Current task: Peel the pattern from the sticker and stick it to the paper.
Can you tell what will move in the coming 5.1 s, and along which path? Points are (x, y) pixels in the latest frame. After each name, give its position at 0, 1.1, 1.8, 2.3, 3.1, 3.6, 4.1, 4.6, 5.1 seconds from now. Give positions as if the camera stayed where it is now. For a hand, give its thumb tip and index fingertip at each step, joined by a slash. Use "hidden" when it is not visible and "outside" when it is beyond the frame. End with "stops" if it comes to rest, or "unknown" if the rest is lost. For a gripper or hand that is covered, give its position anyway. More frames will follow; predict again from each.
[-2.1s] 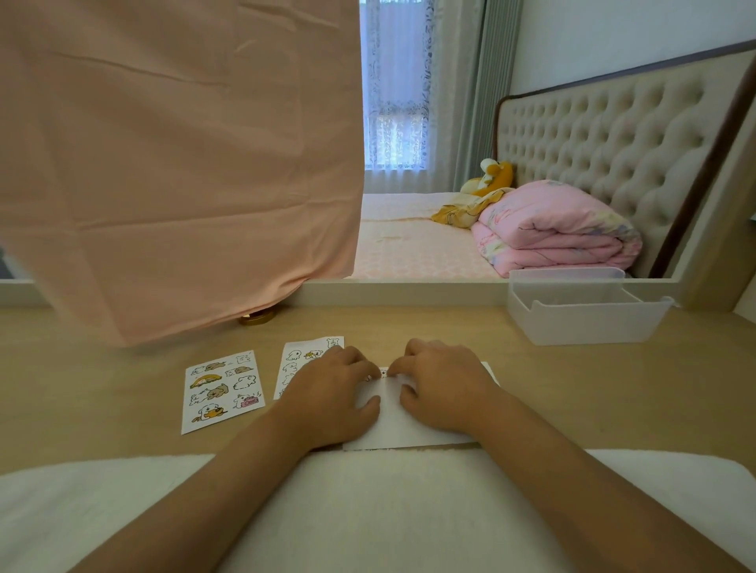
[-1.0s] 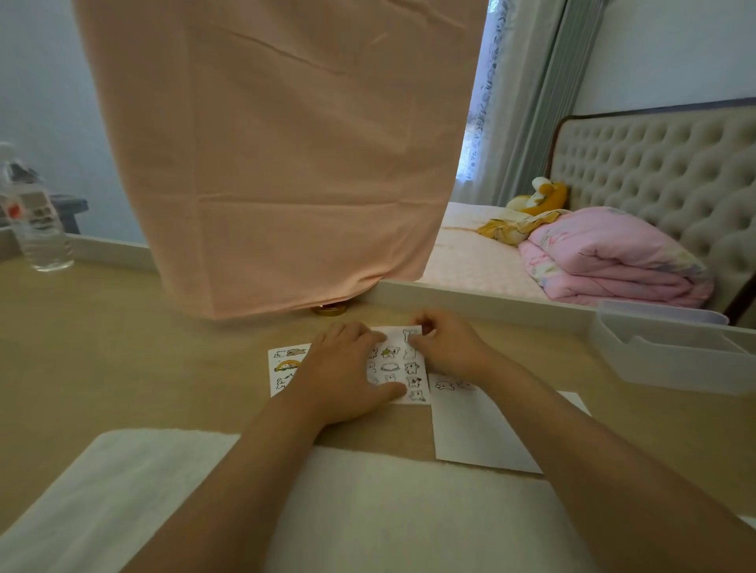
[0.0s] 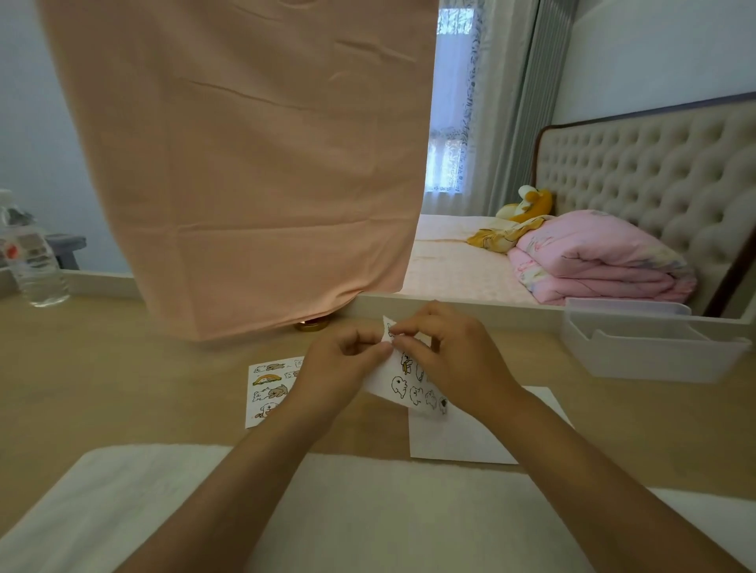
sticker sheet with white cartoon animals: (409, 373) (403, 365) (397, 362) (399, 360) (390, 368) (380, 392) stops
small black-outlined cartoon sticker: hidden hidden hidden hidden (396, 335) (402, 345) (395, 351) (399, 355) (466, 353)
small white animal sticker: (399, 386) (415, 380) hidden hidden (397, 389) (374, 388) stops
small yellow and white cartoon sticker: (406, 365) hidden hidden hidden (397, 362) (368, 396) stops
left hand: (391, 343)/(398, 343) (386, 327)/(400, 335) (383, 332)/(393, 325) (380, 323)/(387, 322) (367, 326)/(374, 332) (363, 347)/(352, 322) (392, 354)/(389, 357) (393, 344)/(404, 355) (435, 360)/(443, 355)
right hand: (398, 336)/(390, 329) (397, 333)/(395, 325) (395, 320)/(389, 320) (394, 321)/(392, 318) (403, 325)/(389, 313) (410, 339)/(402, 332) (398, 347)/(388, 357) (407, 344)/(403, 351) (472, 345)/(476, 355)

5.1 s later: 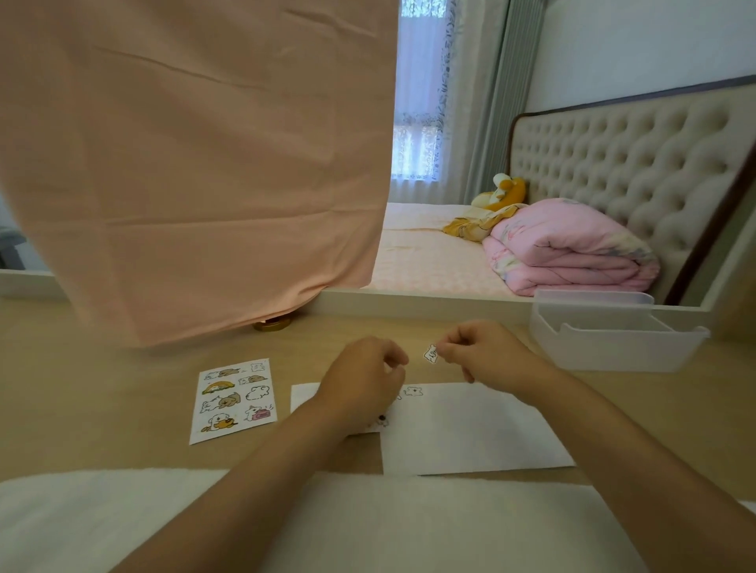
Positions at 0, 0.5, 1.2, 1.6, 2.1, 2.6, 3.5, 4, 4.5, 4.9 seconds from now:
sticker sheet with white cartoon animals: (310, 399) (310, 399) (310, 399) (310, 399) (310, 399) (310, 399) (310, 399) (347, 418) (300, 424) (305, 427)
small black-outlined cartoon sticker: (431, 353) (432, 389) (432, 394) (435, 392) (435, 392) (435, 392) (435, 392) hidden hidden hidden
small yellow and white cartoon sticker: (325, 405) (325, 405) (325, 405) (325, 405) (325, 405) (325, 405) (325, 405) (317, 409) (308, 412) (318, 405)
left hand: (400, 361)/(409, 355) (432, 399)/(425, 381) (430, 403)/(433, 381) (429, 403)/(432, 379) (428, 406)/(427, 381) (432, 404)/(434, 388) (430, 402)/(427, 392) (334, 394)/(331, 355) (334, 419)/(321, 355) (336, 423)/(334, 364)
right hand: (437, 344)/(441, 356) (434, 380)/(438, 391) (428, 385)/(435, 389) (443, 376)/(438, 356) (447, 399)/(431, 386) (446, 393)/(431, 379) (449, 395)/(441, 386) (373, 388)/(368, 367) (346, 404)/(345, 374) (342, 396)/(346, 368)

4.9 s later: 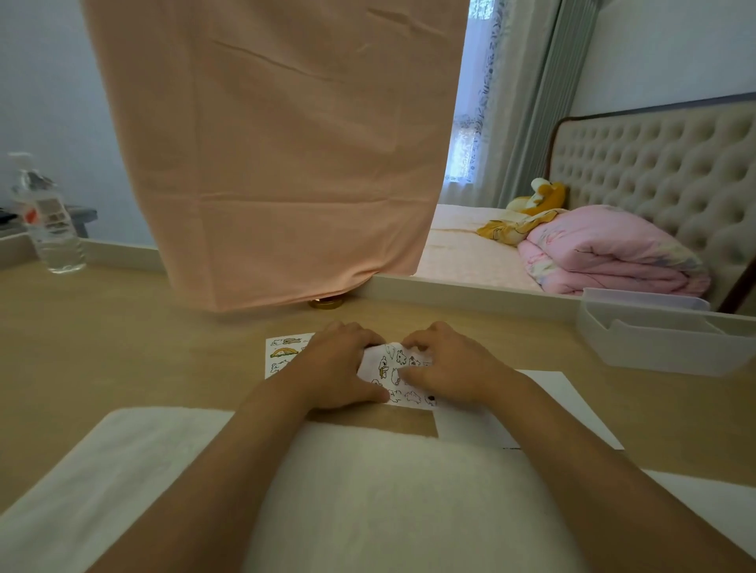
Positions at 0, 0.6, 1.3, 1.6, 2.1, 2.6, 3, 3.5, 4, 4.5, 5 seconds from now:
sticker sheet with white cartoon animals: (392, 375) (401, 335) (402, 356) (398, 358) (396, 349) (399, 348) (392, 349) (408, 344) (403, 336) (401, 339) (396, 346)
small white animal sticker: hidden (379, 325) hidden hidden hidden hidden hidden hidden hidden hidden (397, 319)
small yellow and white cartoon sticker: (384, 369) (397, 315) hidden hidden hidden hidden hidden hidden hidden hidden hidden
left hand: (393, 391)/(390, 339) (376, 334)/(379, 332) (390, 322)/(399, 327) (390, 323)/(399, 323) (393, 316)/(400, 321) (382, 309)/(397, 322) (384, 309)/(395, 319) (387, 307)/(401, 318) (386, 308)/(396, 309) (384, 309)/(395, 310) (381, 313)/(388, 316)
right hand: (398, 368)/(399, 344) (421, 319)/(430, 312) (395, 319)/(390, 311) (397, 317)/(391, 310) (401, 308)/(392, 309) (400, 312)/(392, 304) (394, 314)/(388, 308) (398, 308)/(395, 308) (400, 303)/(398, 309) (397, 309)/(393, 307) (398, 314)/(395, 321)

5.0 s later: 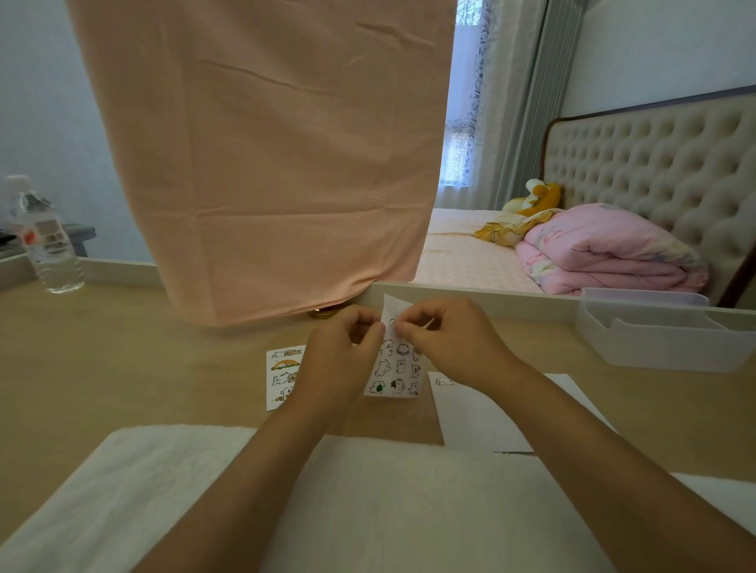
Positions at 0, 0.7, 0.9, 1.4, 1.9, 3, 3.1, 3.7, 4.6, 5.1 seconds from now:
sticker sheet with white cartoon animals: (397, 354) (394, 352) (390, 366) (403, 385) stops
small white animal sticker: (397, 327) (407, 319) (400, 319) (395, 330) (400, 348) (505, 376) stops
small yellow and white cartoon sticker: hidden (401, 333) (392, 344) (396, 373) stops
left hand: (380, 321)/(388, 325) (371, 320)/(379, 328) (364, 328)/(370, 330) (390, 325)/(400, 342) (392, 343)/(398, 357) (483, 385)/(477, 373) (483, 383)/(478, 372) (476, 384)/(501, 370) (489, 387)/(510, 376) (495, 388)/(499, 376)
right hand: (397, 322)/(394, 329) (409, 318)/(405, 322) (408, 316)/(403, 321) (400, 325)/(406, 326) (403, 335)/(396, 322) (504, 369)/(511, 377) (505, 370)/(514, 379) (503, 371)/(508, 382) (521, 375)/(496, 368) (529, 381)/(505, 364)

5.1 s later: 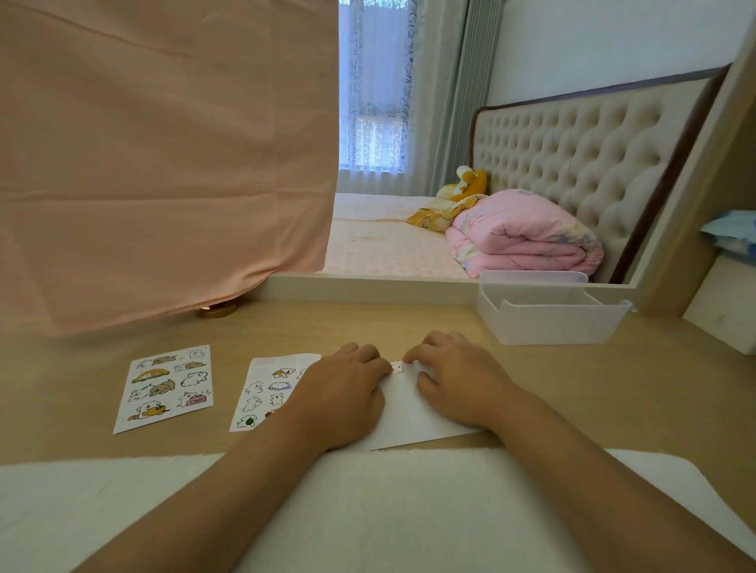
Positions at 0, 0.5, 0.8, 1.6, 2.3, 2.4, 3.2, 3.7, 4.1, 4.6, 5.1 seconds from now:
sticker sheet with white cartoon animals: (270, 388) (270, 388) (270, 388) (270, 388) (262, 397) (264, 397) (241, 358) (241, 366) (243, 368) (240, 366) (240, 362)
left hand: (379, 381)/(392, 366) (390, 388)/(396, 373) (388, 388)/(392, 378) (324, 352)/(332, 333) (280, 410)/(269, 334) (281, 408)/(267, 323) (252, 330)/(263, 333) (257, 336)/(268, 332) (255, 338)/(265, 335) (251, 325)/(264, 334) (259, 342)/(266, 329)
right hand: (419, 369)/(399, 353) (413, 370)/(387, 355) (414, 373)/(393, 367) (382, 367)/(370, 359) (293, 376)/(284, 333) (300, 358)/(286, 326) (262, 334)/(258, 319) (262, 335)/(262, 324) (269, 326)/(266, 325) (259, 322)/(262, 317) (271, 317)/(267, 322)

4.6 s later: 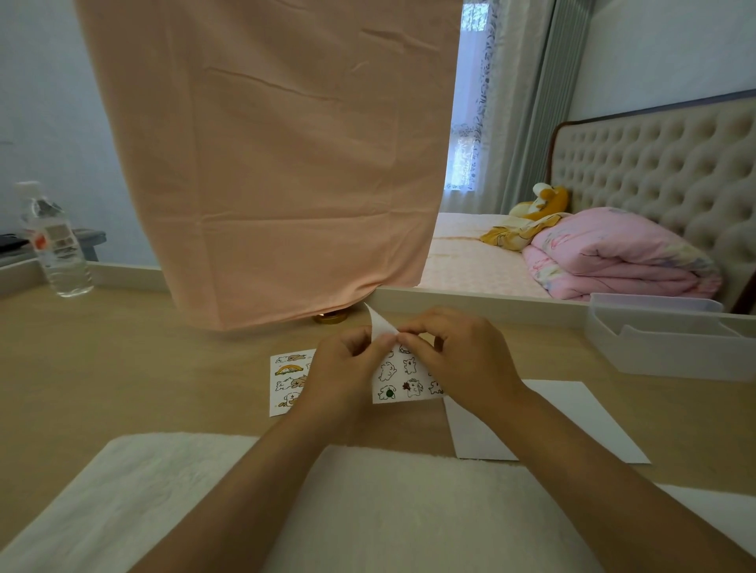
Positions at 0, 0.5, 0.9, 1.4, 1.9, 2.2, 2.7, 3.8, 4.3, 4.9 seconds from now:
sticker sheet with white cartoon animals: (400, 366) (399, 363) (398, 358) (394, 359) (386, 368) (388, 396) stops
small yellow and white cartoon sticker: hidden hidden (408, 331) (416, 336) (418, 326) (414, 324) (402, 340) (412, 367) (521, 362) (528, 383)
left hand: (391, 332)/(401, 341) (397, 347)/(404, 337) (395, 348)/(398, 325) (387, 349)/(392, 323) (379, 350)/(381, 328) (379, 352)/(347, 323) (393, 334)/(405, 356) (388, 354)/(404, 364) (490, 373)/(491, 365) (512, 392)/(507, 379)
right hand: (400, 330)/(398, 325) (407, 325)/(402, 330) (412, 323)/(405, 333) (419, 329)/(413, 340) (429, 323)/(424, 334) (421, 316)/(422, 320) (401, 335)/(418, 336) (418, 355)/(418, 362) (528, 358)/(535, 369) (529, 374)/(540, 387)

